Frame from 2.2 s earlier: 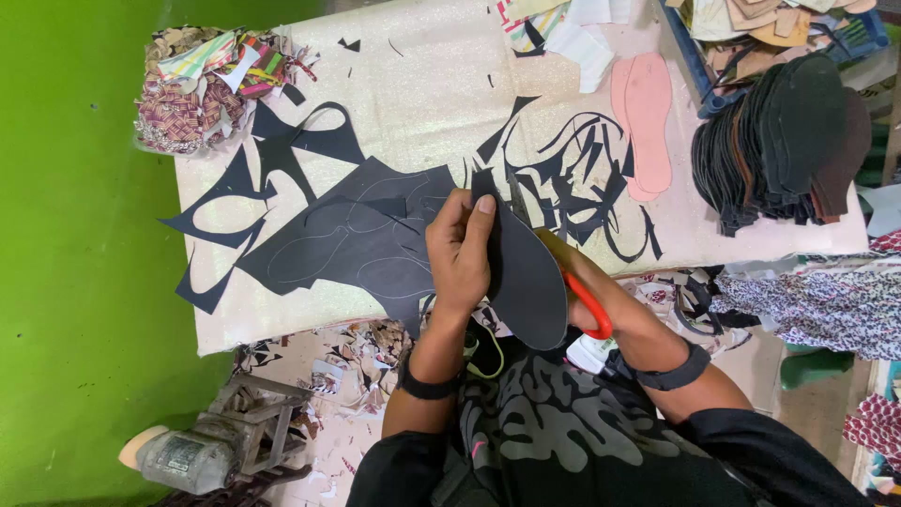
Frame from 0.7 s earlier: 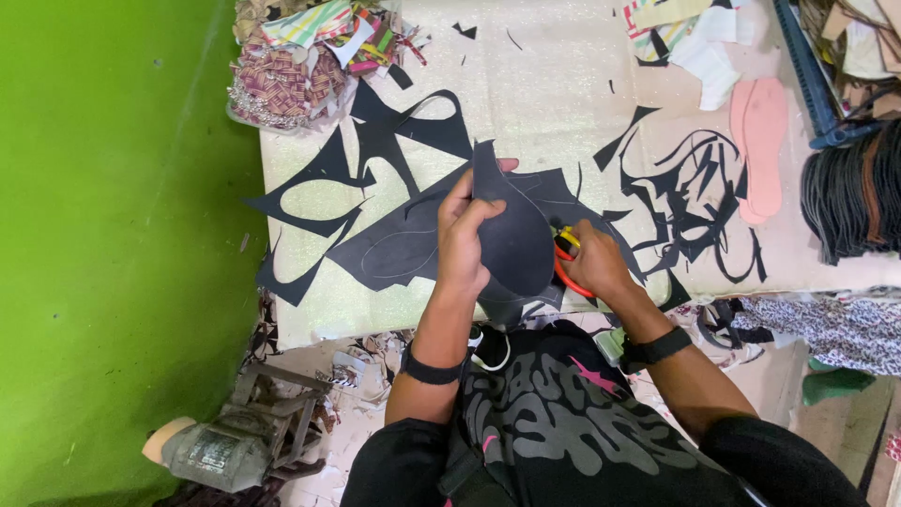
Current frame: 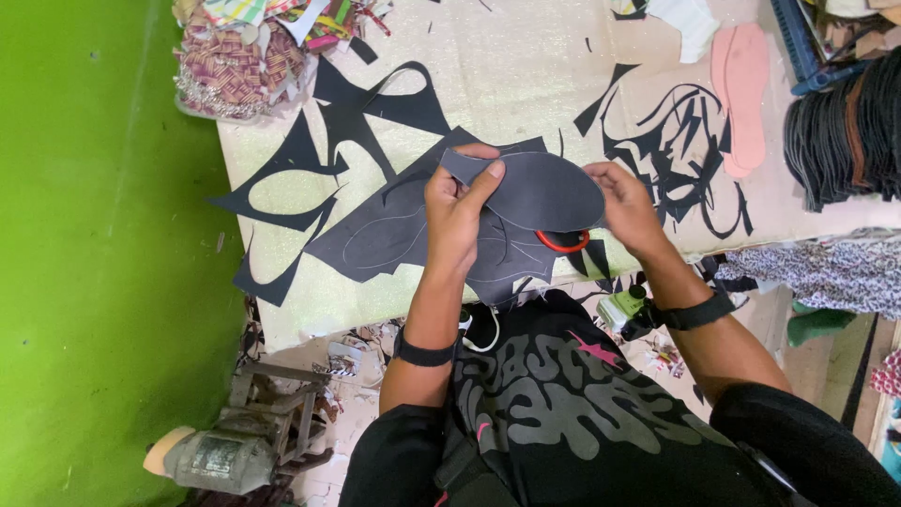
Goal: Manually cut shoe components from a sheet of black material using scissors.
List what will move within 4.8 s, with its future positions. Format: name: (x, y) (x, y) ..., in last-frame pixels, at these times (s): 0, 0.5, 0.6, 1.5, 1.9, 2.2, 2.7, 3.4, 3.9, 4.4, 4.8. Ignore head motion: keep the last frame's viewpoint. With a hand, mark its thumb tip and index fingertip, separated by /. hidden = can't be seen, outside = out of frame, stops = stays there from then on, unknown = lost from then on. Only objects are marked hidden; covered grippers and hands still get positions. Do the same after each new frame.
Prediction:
scissors with red and yellow handles: (555, 237) (555, 237) (555, 237) (555, 237) (555, 237) (555, 237) (555, 237) (555, 237) (555, 237) (562, 219) (553, 217)
black teardrop-shaped shoe piece: (535, 190) (643, 204) (657, 206) (877, 201) outside outside outside outside hidden hidden hidden
black sheet with traced outlines: (408, 225) (408, 225) (408, 225) (408, 225) (408, 225) (408, 225) (408, 225) (408, 225) (408, 225) (408, 225) (462, 224)
left hand: (501, 168)/(494, 155) (572, 212)/(572, 197) (575, 214)/(576, 205) (785, 226)/(779, 220) (871, 196)/(863, 191) outside (899, 185)/(890, 131) (849, 190)/(843, 150) (469, 193)/(466, 185) (388, 267)/(381, 262) (365, 271)/(334, 255)
right hand: (594, 187)/(585, 173) (693, 204)/(695, 195) (716, 208)/(715, 199) outside outside outside outside outside (677, 245)/(678, 219) (588, 255)/(592, 220) (587, 246)/(591, 220)

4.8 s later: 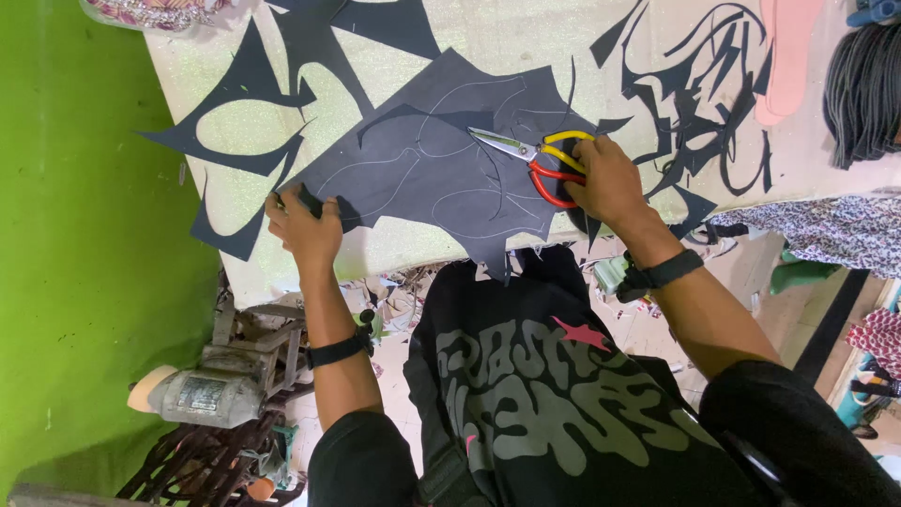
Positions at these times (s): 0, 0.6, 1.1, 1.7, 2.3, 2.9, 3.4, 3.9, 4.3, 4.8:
scissors with red and yellow handles: (535, 155) (588, 157) (502, 192) (644, 110) (604, 138) (672, 115) (614, 177) (599, 178) (628, 174) (627, 207)
black sheet with traced outlines: (436, 158) (447, 160) (453, 158) (460, 162) (455, 156) (461, 157) (456, 157) (435, 159) (460, 155) (458, 158)
thin black offcut strip: hidden (519, 152) (519, 152) (519, 152) (519, 152) (590, 5) stops
left hand: (332, 206)/(297, 188) (310, 196)/(297, 187) (334, 196)/(329, 187) (336, 198)/(333, 187) (336, 194)/(333, 185) (339, 193)/(336, 185) (335, 194)/(333, 186) (320, 188)/(316, 175) (312, 190)/(312, 183) (399, 210)/(396, 208)
right hand: (570, 187)/(577, 158) (599, 197)/(618, 177) (537, 226)/(540, 201) (638, 164)/(646, 155) (592, 171)/(597, 153) (648, 127)/(663, 137) (613, 198)/(618, 197) (599, 200)/(610, 199) (621, 191)/(634, 192) (618, 230)/(627, 230)

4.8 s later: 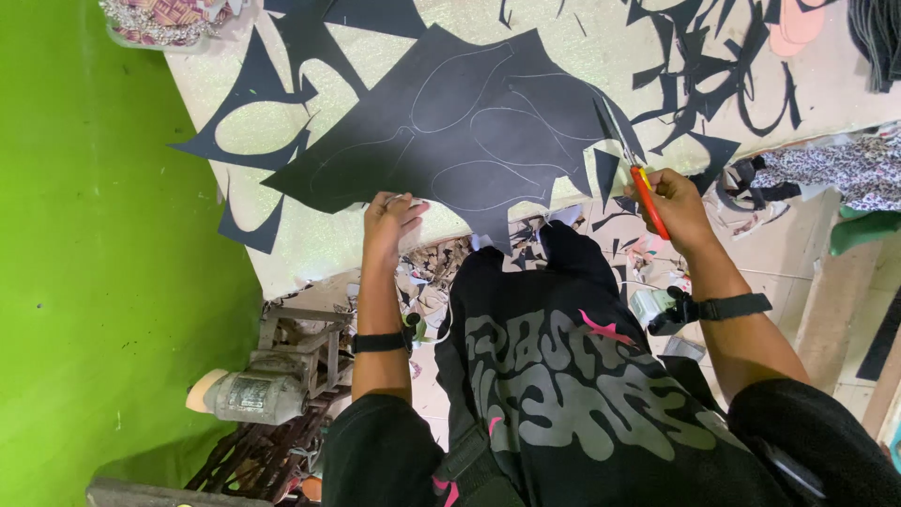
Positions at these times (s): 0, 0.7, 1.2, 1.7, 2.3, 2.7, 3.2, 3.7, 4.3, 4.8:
scissors with red and yellow handles: (632, 163) (613, 180) (662, 73) (718, 41) (641, 82) (650, 169) (624, 207) (598, 214) (588, 207) (586, 205)
black sheet with traced outlines: (458, 134) (462, 121) (548, 91) (514, 82) (497, 86) (502, 103) (520, 109) (511, 109) stops
left hand: (408, 197)/(406, 196) (496, 184)/(487, 171) (527, 165)/(514, 138) (487, 145)/(480, 140) (564, 203)/(521, 174) (530, 175)/(529, 183) (538, 171)/(534, 183) (539, 175)/(536, 184) (546, 182)/(542, 192) (545, 181)/(542, 193)
right hand: (628, 191)/(638, 190) (621, 207)/(612, 193) (663, 86)/(643, 103) (712, 53)/(687, 70) (649, 98)/(634, 109) (667, 176)/(644, 195) (643, 218)/(629, 238) (620, 223)/(602, 242) (599, 215)/(586, 234) (594, 214)/(586, 234)

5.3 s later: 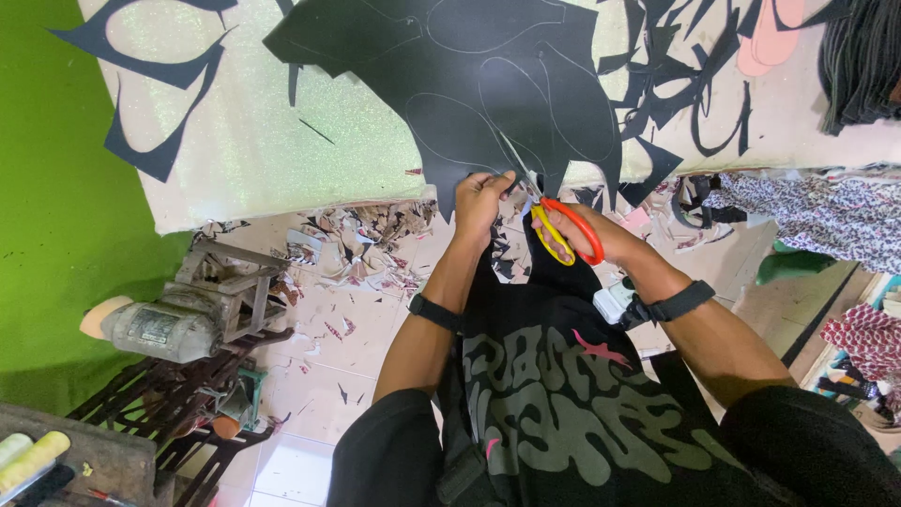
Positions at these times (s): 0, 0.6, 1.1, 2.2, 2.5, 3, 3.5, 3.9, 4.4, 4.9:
scissors with red and yellow handles: (539, 199) (541, 198) (536, 191) (527, 176) (524, 178) (523, 174) (530, 171) (539, 168) stops
black sheet with traced outlines: (476, 82) (470, 74) (463, 76) (462, 71) (457, 71) (462, 71) (468, 69) (474, 62) stops
left hand: (511, 174)/(506, 188) (503, 161)/(501, 174) (502, 157)/(502, 170) (505, 158)/(504, 176) (502, 158)/(500, 184) (507, 159)/(500, 186) (511, 158)/(505, 186) (468, 171)/(455, 184) (485, 146)/(479, 140) (482, 153)/(474, 146)
right hand: (548, 209)/(536, 230) (550, 209)/(538, 232) (551, 192)/(528, 220) (548, 173)/(517, 213) (541, 173)/(514, 213) (539, 169)/(515, 209) (547, 170)/(521, 204) (549, 169)/(527, 203) (555, 164)/(533, 198) (559, 159)/(531, 201)

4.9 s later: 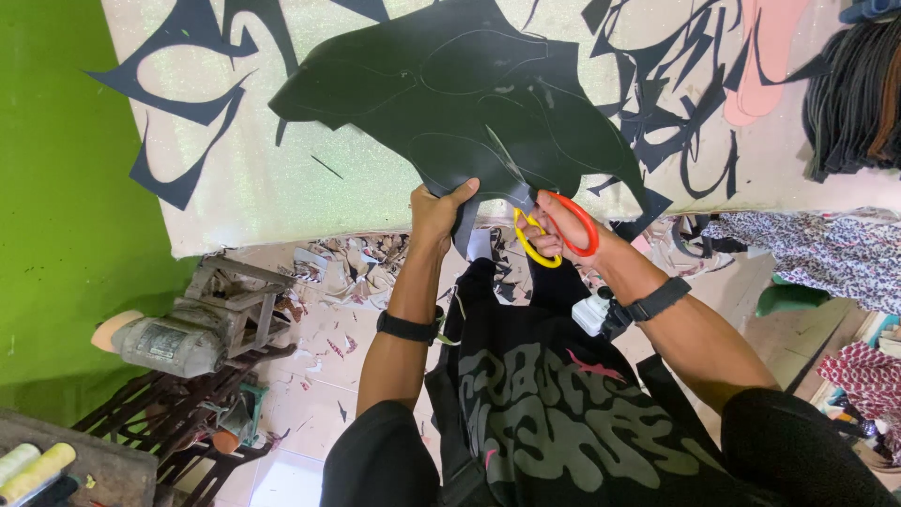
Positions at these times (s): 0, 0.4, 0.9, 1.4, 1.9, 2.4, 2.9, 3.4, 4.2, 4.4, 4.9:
scissors with red and yellow handles: (531, 196) (530, 191) (525, 187) (523, 184) (520, 182) (510, 171) (510, 171) (565, 242) (543, 169) (526, 165) (524, 169)
black sheet with traced outlines: (467, 99) (462, 101) (458, 102) (458, 102) (457, 106) (454, 109) (452, 108) (451, 116) (451, 114) (456, 113) (451, 118)
left hand: (475, 184)/(468, 177) (476, 187)/(469, 180) (474, 189)/(469, 182) (475, 191)/(469, 186) (477, 195)/(470, 188) (477, 199)/(471, 188) (476, 198)/(472, 189) (454, 183)/(463, 185) (463, 196)/(453, 180) (468, 193)/(456, 178) (472, 178)/(464, 174)
right hand: (548, 191)/(522, 229) (540, 189)/(524, 223) (538, 182)/(522, 218) (532, 182)/(530, 203) (525, 181)/(525, 203) (522, 167)/(516, 191) (519, 159)/(496, 190) (596, 233)/(560, 278) (570, 158)/(548, 198) (543, 171)/(535, 194) (554, 156)/(527, 196)

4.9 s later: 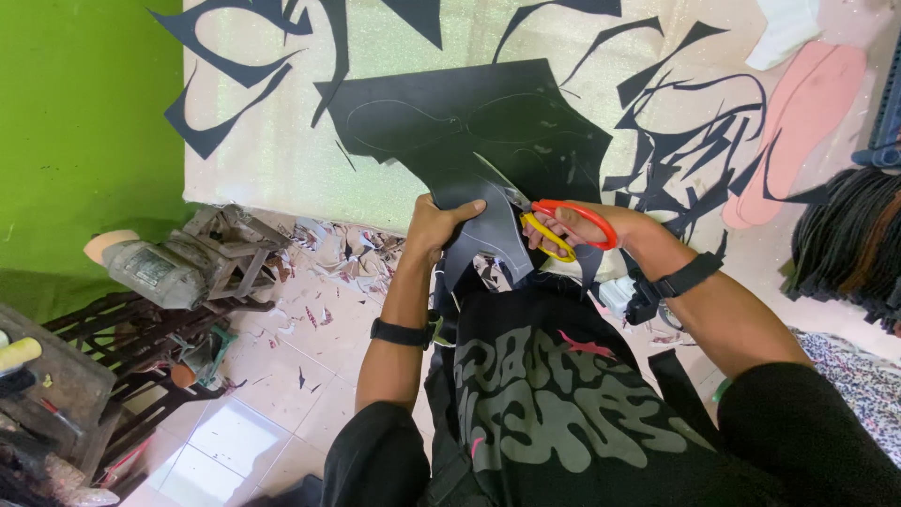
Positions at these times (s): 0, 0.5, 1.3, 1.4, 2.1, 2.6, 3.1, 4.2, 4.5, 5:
scissors with red and yellow handles: (531, 208) (529, 208) (521, 205) (518, 206) (518, 197) (513, 195) (511, 190) (509, 186) (511, 192) (513, 195)
black sheet with traced outlines: (476, 144) (480, 148) (479, 145) (479, 147) (485, 140) (484, 144) (479, 146) (486, 144) (489, 142) (496, 150)
left hand: (482, 204)/(476, 198) (487, 208)/(473, 201) (488, 211)/(482, 203) (487, 212)/(482, 203) (472, 191)/(473, 189) (473, 194)/(475, 188) (480, 196)/(479, 193) (460, 193)/(439, 144) (461, 197)/(442, 149) (463, 205)/(460, 159)
right hand: (560, 206)/(529, 233) (559, 209)/(539, 236) (544, 197)/(532, 233) (543, 200)/(534, 231) (529, 200)/(531, 228) (533, 197)/(533, 225) (529, 197)/(527, 220) (532, 189)/(529, 214) (548, 199)/(535, 219) (561, 201)/(539, 222)

